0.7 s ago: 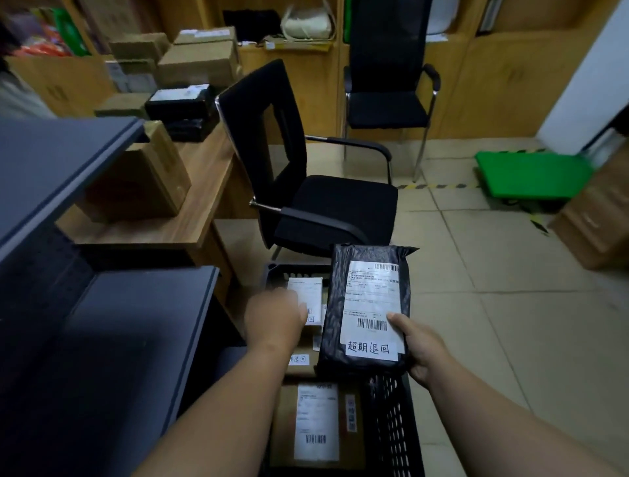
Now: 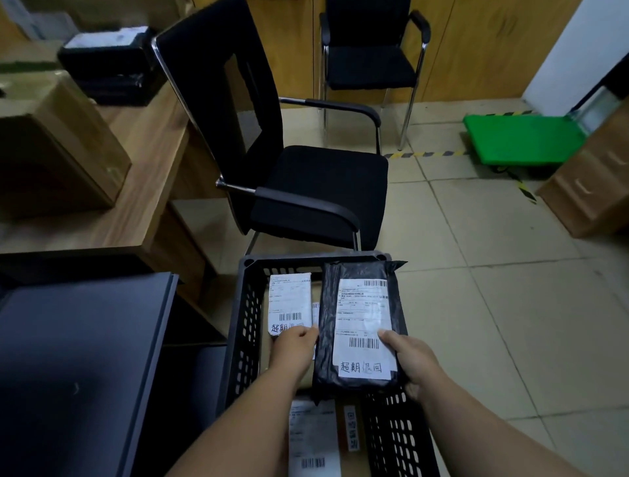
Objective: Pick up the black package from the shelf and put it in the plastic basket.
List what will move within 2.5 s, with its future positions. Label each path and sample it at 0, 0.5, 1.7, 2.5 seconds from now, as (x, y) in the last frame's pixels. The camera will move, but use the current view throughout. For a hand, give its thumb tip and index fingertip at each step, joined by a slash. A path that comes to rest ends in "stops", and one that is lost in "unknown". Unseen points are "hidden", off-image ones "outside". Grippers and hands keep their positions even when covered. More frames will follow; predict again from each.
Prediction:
black plastic-wrapped package with white label: (360, 326) (350, 326) stops
left hand: (316, 322)/(320, 343) (318, 348)/(320, 340) (317, 351)/(316, 344) (315, 344)/(311, 347)
right hand: (375, 335)/(374, 341) (366, 332)/(365, 336) (368, 339)/(360, 340) (371, 321)/(371, 332)

